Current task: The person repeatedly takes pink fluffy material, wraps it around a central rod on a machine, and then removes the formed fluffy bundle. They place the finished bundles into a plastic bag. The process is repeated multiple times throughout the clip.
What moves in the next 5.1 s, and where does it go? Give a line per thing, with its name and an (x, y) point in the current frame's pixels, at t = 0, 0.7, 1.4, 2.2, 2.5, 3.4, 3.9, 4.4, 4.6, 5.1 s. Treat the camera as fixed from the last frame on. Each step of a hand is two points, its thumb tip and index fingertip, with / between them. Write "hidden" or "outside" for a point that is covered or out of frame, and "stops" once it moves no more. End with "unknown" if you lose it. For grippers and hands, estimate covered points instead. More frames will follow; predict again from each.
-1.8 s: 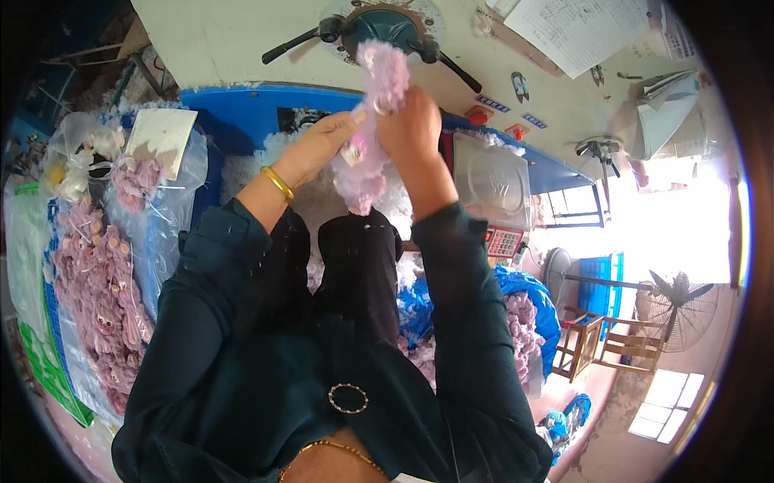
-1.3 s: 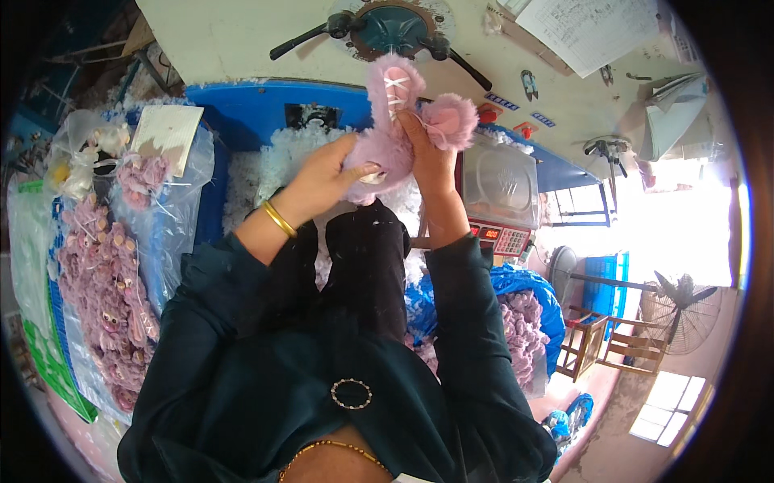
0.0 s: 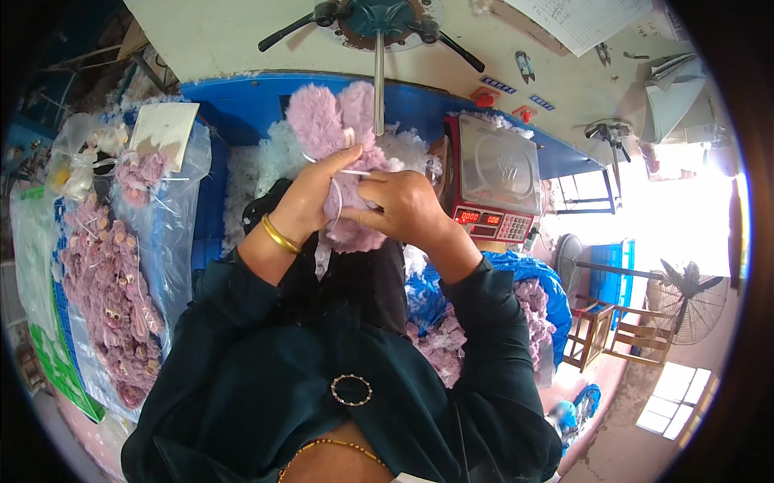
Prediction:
pink plush bunny: (348, 179) (364, 101) (363, 118) (353, 126) (349, 125) (362, 129) (360, 107) (354, 138) (356, 110) (393, 128)
left hand: (354, 153)/(370, 152) (376, 140)/(357, 130) (379, 174)/(376, 159) (376, 161)/(373, 147) (379, 163)/(380, 141) (358, 159)/(367, 141) (384, 155)/(377, 134) (371, 169)/(375, 147) (350, 140)/(360, 118) (385, 120)/(401, 126)
right hand: (352, 200)/(370, 190) (365, 83)/(385, 83) (369, 101)/(387, 104) (370, 85)/(386, 95) (367, 95)/(384, 104) (374, 116)/(398, 122) (374, 93)/(389, 102) (370, 105)/(387, 115) (369, 89)/(385, 100) (404, 117)/(402, 102)

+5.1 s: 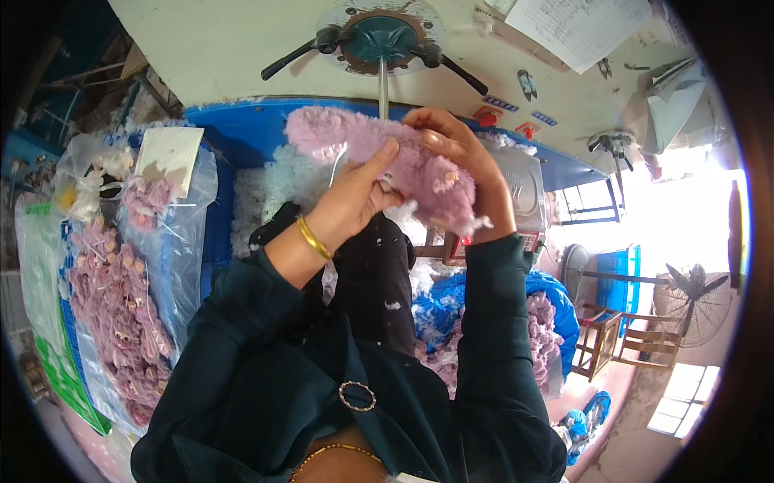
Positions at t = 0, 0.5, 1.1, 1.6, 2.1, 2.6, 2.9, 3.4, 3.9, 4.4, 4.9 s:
pink plush bunny: (399, 157) (392, 145) (381, 183) (506, 191) (505, 193) (372, 167) (376, 172) hidden hidden hidden hidden
pink plush bunny: hidden hidden hidden hidden hidden hidden (101, 298) (176, 238) (326, 200) (364, 252) (373, 249)
left hand: (391, 150)/(407, 155) (399, 162)/(386, 146) (379, 206)/(372, 173) (210, 236)/(201, 228) (119, 291)/(111, 290) (98, 284)/(94, 294) (87, 306)/(84, 313) (134, 235)/(126, 213) (267, 217)/(273, 194) (346, 259)/(358, 245) (350, 261)/(356, 232)
right hand: (410, 147)/(407, 130) (387, 188)/(400, 139) (370, 220)/(391, 163) (516, 184)/(532, 187) (506, 179)/(515, 183) (370, 203)/(401, 154) (362, 198)/(401, 150) (487, 291)/(486, 272) (339, 219)/(347, 184) (377, 280)/(362, 228) (378, 267)/(371, 244)

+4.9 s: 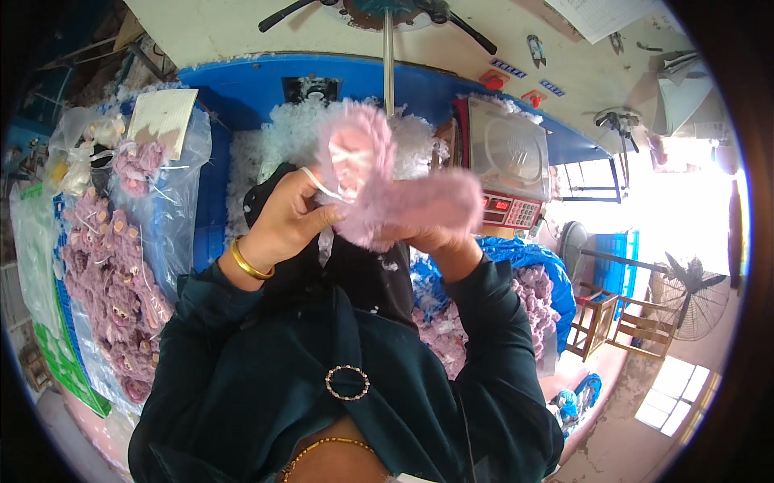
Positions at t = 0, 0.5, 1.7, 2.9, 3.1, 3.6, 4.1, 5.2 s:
pink plush bunny: (373, 203) (385, 114) (393, 78) (354, 167) (372, 87) (368, 119) (360, 104) (366, 100)
left hand: (348, 213)/(355, 183) (363, 103)/(369, 89) (404, 121)/(372, 93) (352, 121)/(375, 128) (359, 93)/(372, 93) (376, 156)/(366, 145) (394, 153)/(386, 151) (381, 135)/(377, 109)
right hand: (378, 223)/(370, 198) (395, 122)/(399, 105) (398, 22)/(402, 22) (363, 177)/(382, 172) (375, 65)/(395, 70) (376, 88)/(392, 96) (376, 63)/(396, 79) (384, 80)/(399, 89)

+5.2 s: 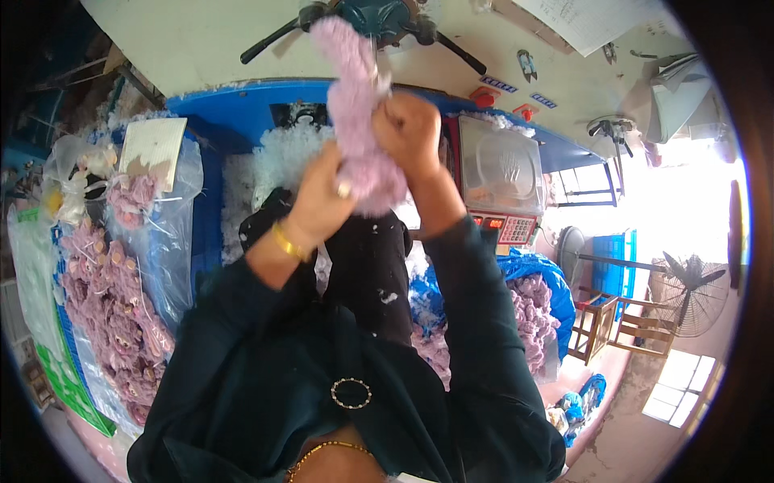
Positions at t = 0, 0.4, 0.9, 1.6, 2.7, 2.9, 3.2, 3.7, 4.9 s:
pink plush bunny: (358, 130) (357, 148) (396, 159) (373, 134) (379, 137) (372, 179) (503, 174) (506, 178) hidden
left hand: (374, 169)/(369, 141) (353, 185)/(365, 146) (372, 130)/(404, 137) (364, 149)/(359, 126) (372, 169)/(357, 128) (345, 209)/(342, 165) (161, 214)/(156, 207) (119, 298)/(113, 297) (259, 176)/(282, 163)
right hand: (376, 110)/(392, 119) (370, 122)/(384, 130) (395, 126)/(401, 138) (359, 177)/(389, 117) (360, 156)/(391, 117) (363, 200)/(393, 144) (510, 169)/(514, 172) (549, 177)/(544, 183) (354, 223)/(311, 229)

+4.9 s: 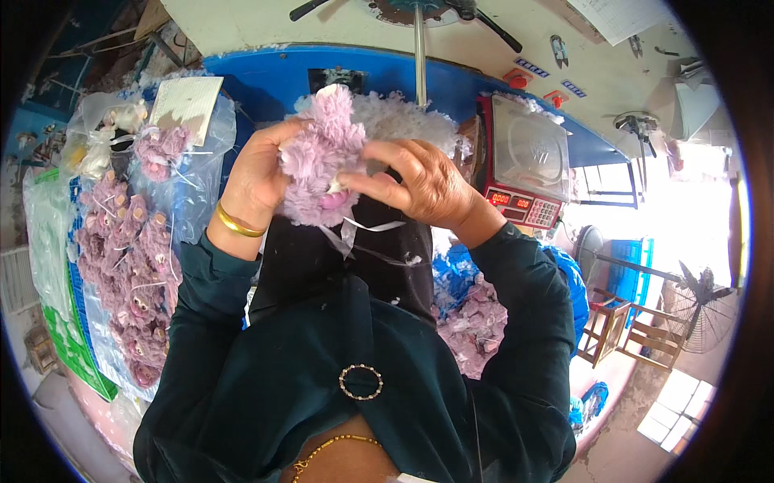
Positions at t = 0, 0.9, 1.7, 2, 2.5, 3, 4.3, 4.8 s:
pink plush bunny: (322, 167) (400, 171) (382, 185) (392, 129) (404, 83) (407, 90) (396, 137) (405, 83)
left hand: (298, 123)/(322, 113) (350, 165)/(365, 151) (366, 149)/(371, 145) (390, 98)/(393, 85) (403, 48)/(411, 57) (409, 118)/(410, 88) (386, 104)/(409, 108) (410, 144)/(396, 120)
right hand: (390, 176)/(349, 173) (402, 203)/(392, 148) (421, 174)/(408, 154) (433, 124)/(430, 101) (426, 29)/(438, 30) (414, 80)/(427, 67) (401, 126)/(426, 131) (407, 57)/(424, 58)

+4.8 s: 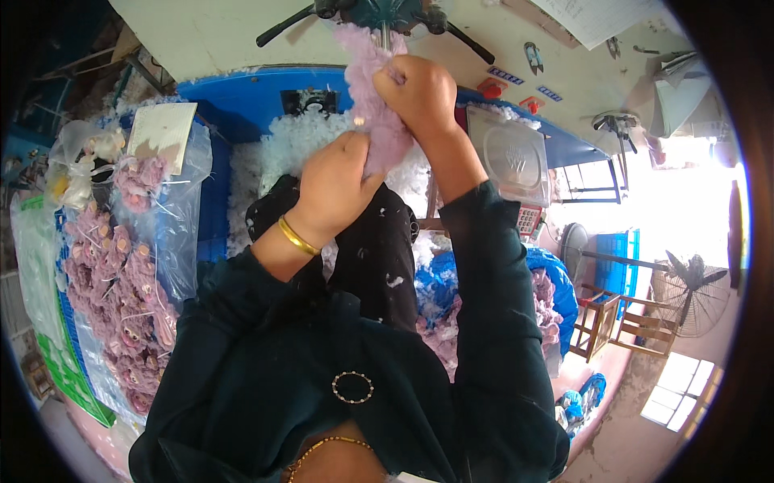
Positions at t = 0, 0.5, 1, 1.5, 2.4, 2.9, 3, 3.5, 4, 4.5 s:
pink plush bunny: (376, 106) (363, 94) (352, 100) (361, 124) (360, 99) (402, 152) (416, 143) (391, 125) (387, 130) (373, 128)
left hand: (383, 169)/(368, 146) (363, 108)/(376, 114) (386, 127)/(389, 139) (360, 134)/(374, 130) (378, 121)/(385, 103) (364, 111)/(400, 115) (378, 109)/(410, 116) (390, 142)/(384, 110) (386, 154)/(365, 112) (373, 160)/(363, 116)
right hand: (377, 78)/(395, 79) (374, 52)/(394, 64) (371, 67)/(384, 76) (375, 85)/(394, 97) (378, 63)/(396, 77) (401, 107)/(416, 125) (413, 97)/(421, 114) (381, 165)/(401, 94) (363, 147)/(398, 97) (369, 133)/(398, 98)

